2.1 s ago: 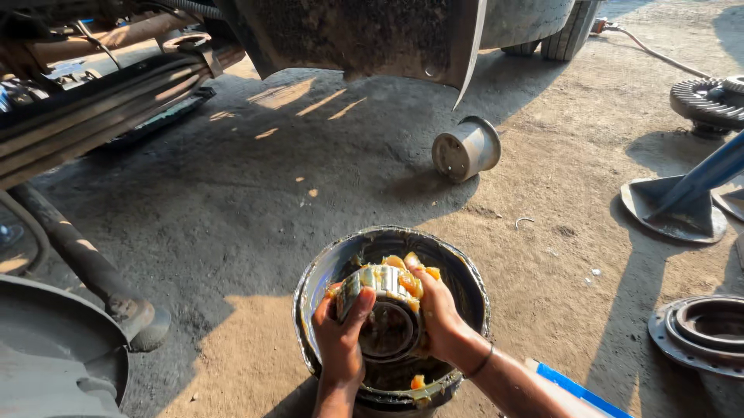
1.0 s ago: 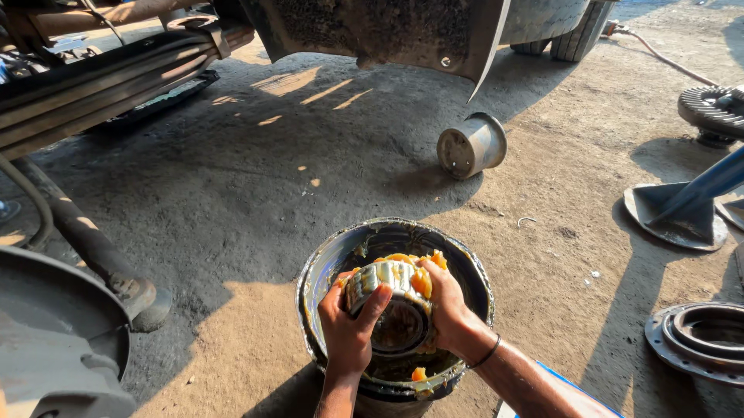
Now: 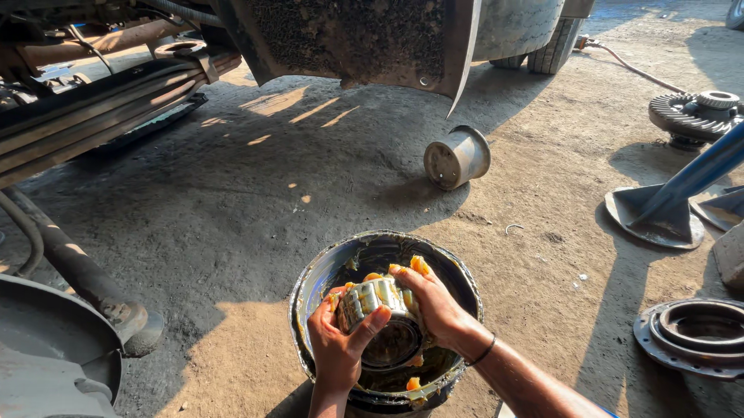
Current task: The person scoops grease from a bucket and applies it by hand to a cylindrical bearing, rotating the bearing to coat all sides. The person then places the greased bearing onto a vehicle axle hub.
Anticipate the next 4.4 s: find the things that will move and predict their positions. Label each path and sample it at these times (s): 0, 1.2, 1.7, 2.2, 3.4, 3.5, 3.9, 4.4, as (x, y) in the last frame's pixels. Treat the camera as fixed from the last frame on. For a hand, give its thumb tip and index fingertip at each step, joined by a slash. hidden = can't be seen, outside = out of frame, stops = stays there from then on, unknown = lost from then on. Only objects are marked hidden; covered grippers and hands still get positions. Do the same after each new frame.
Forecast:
tapered steel roller bearing: (381, 320) (381, 314) (379, 305) (388, 303) (359, 299) (360, 299) (378, 308) (384, 312)
left hand: (383, 311)/(368, 292) (382, 299)/(368, 285) (356, 284)/(352, 283) (391, 299)/(378, 288) (350, 294)/(340, 278) (350, 294)/(341, 278) (368, 303)/(354, 283) (372, 294)/(374, 292)
right hand: (399, 266)/(389, 272) (404, 262)/(389, 272) (404, 275)/(382, 285) (425, 247)/(384, 269) (412, 271)/(381, 274) (434, 258)/(394, 264) (407, 250)/(390, 260) (414, 268)/(385, 279)

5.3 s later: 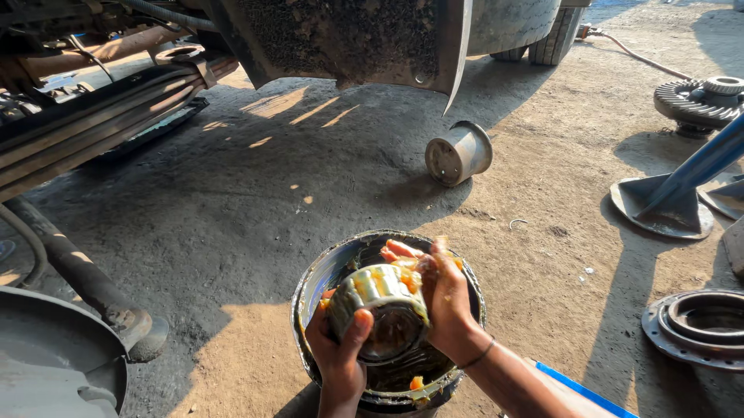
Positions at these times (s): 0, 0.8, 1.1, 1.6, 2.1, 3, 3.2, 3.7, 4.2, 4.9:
tapered steel roller bearing: (379, 312) (373, 305) (370, 301) (358, 300) (348, 298) (344, 286) (346, 294) (375, 299) (376, 301) (383, 302)
left hand: (363, 313)/(357, 291) (353, 292)/(348, 281) (351, 291)/(350, 280) (340, 290)/(336, 276) (337, 286)/(333, 277) (286, 288)/(305, 268) (288, 287)/(332, 268) (325, 273)/(363, 271) (332, 273)/(367, 271) (334, 276)/(373, 269)
right hand: (441, 244)/(406, 257) (409, 275)/(372, 283) (408, 257)/(370, 288) (468, 218)/(420, 227) (374, 304)/(380, 262) (343, 382)/(331, 316) (366, 299)/(366, 250) (403, 246)/(393, 239) (404, 256)/(398, 250) (392, 217)/(370, 240)

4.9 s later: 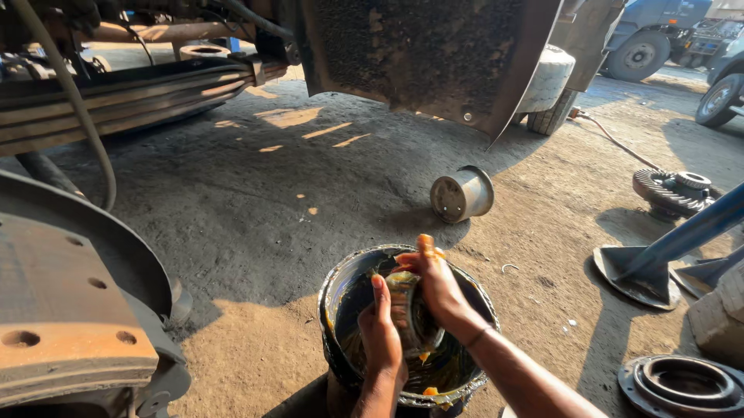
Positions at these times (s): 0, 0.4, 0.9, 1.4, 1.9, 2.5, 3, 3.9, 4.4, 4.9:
tapered steel roller bearing: (410, 315) (408, 306) (407, 311) (406, 317) (403, 312) (394, 315) (380, 300) (414, 302) (392, 310) (384, 313)
left hand: (374, 283)/(405, 283) (343, 297)/(385, 294) (352, 293)/(391, 276) (357, 287)/(396, 280) (348, 287)/(375, 275) (347, 291)/(370, 274) (348, 279)/(385, 266) (332, 359)/(331, 272) (339, 292)/(376, 275) (332, 293)/(350, 280)
right hand: (427, 237)/(398, 256) (413, 326)/(387, 299) (378, 309)/(376, 255) (411, 266)/(410, 239) (441, 253)/(429, 244) (429, 258)/(415, 260) (384, 304)/(388, 245) (335, 348)/(341, 257) (408, 271)/(399, 247) (445, 335)/(433, 305)

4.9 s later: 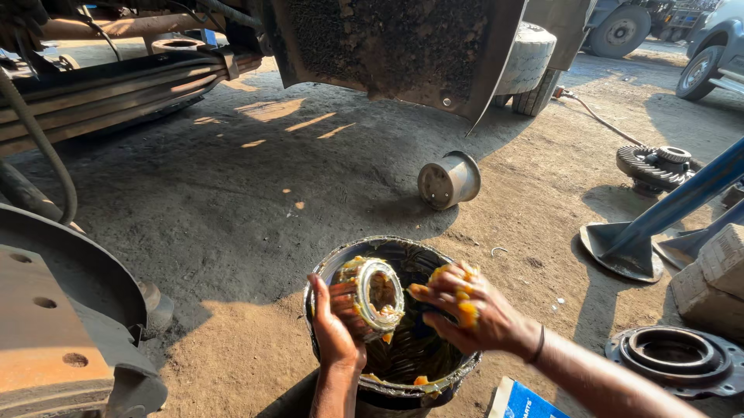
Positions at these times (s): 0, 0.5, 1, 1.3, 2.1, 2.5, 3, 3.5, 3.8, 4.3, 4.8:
tapered steel roller bearing: (367, 298) (379, 307) (374, 301) (372, 294) (369, 293) (383, 298) (368, 298) (378, 320) (388, 304) (406, 298) (407, 305)
left hand: (312, 282)/(332, 267) (335, 266)/(380, 283) (328, 269)/(361, 272) (325, 268)/(360, 270) (329, 266)/(359, 273) (350, 268)/(373, 265) (325, 272)/(353, 270) (338, 272)/(373, 271) (344, 270)/(376, 275) (348, 286)/(376, 281) (372, 268)/(398, 309)
right hand: (425, 316)/(413, 287) (402, 296)/(394, 292) (416, 366)/(393, 316) (432, 336)/(383, 306) (420, 272)/(411, 268) (409, 288)/(398, 279) (433, 268)/(439, 297) (374, 314)/(370, 295) (383, 292)/(383, 268) (405, 279)/(408, 253) (403, 295)/(399, 271)

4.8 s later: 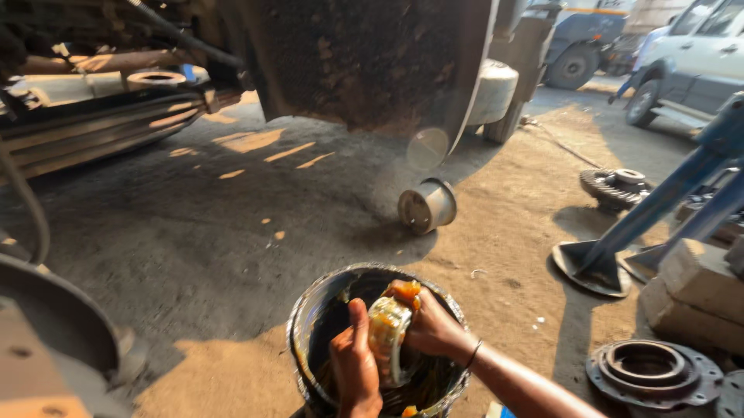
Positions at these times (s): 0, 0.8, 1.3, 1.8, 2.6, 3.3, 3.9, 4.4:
tapered steel roller bearing: (389, 340) (398, 342) (358, 323) (350, 323) stops
left hand: (353, 305)/(381, 345) (364, 301)/(384, 331) (310, 308)/(326, 297) (307, 309)/(320, 300) (312, 306)/(330, 299) (312, 306)/(333, 298) (312, 305)/(333, 301) (305, 300)/(319, 290)
right hand: (385, 330)/(380, 306) (396, 336)/(395, 312) (414, 304)/(402, 328) (420, 292)/(426, 302) (422, 288)/(405, 290) (408, 313)/(400, 321) outside/(434, 374) (438, 297)/(397, 310)

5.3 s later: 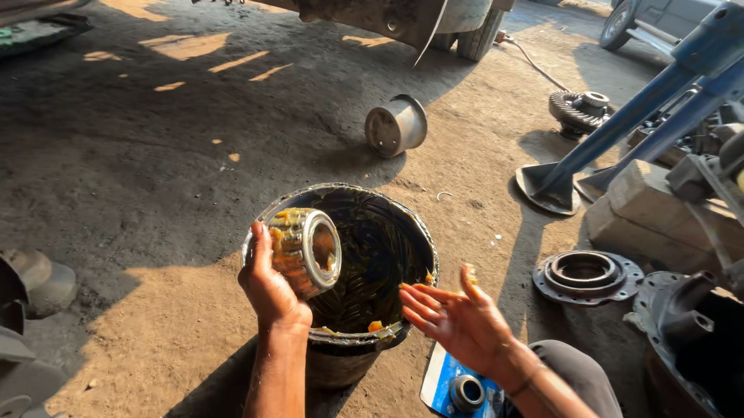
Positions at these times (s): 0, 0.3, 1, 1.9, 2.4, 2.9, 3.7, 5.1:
tapered steel roller bearing: (305, 252) (301, 247) (303, 239) (304, 240) (304, 242) (304, 247) (308, 245) (221, 377)
left hand: (256, 229)/(274, 219) (250, 221)/(269, 215) (258, 212)/(285, 210) stops
right hand: (469, 264)/(412, 289) (435, 269)/(418, 260) (453, 285)/(412, 270) (373, 280)/(362, 230) (435, 321)/(413, 294) (453, 263)/(395, 281) (379, 239)/(395, 249) (218, 371)/(69, 300)

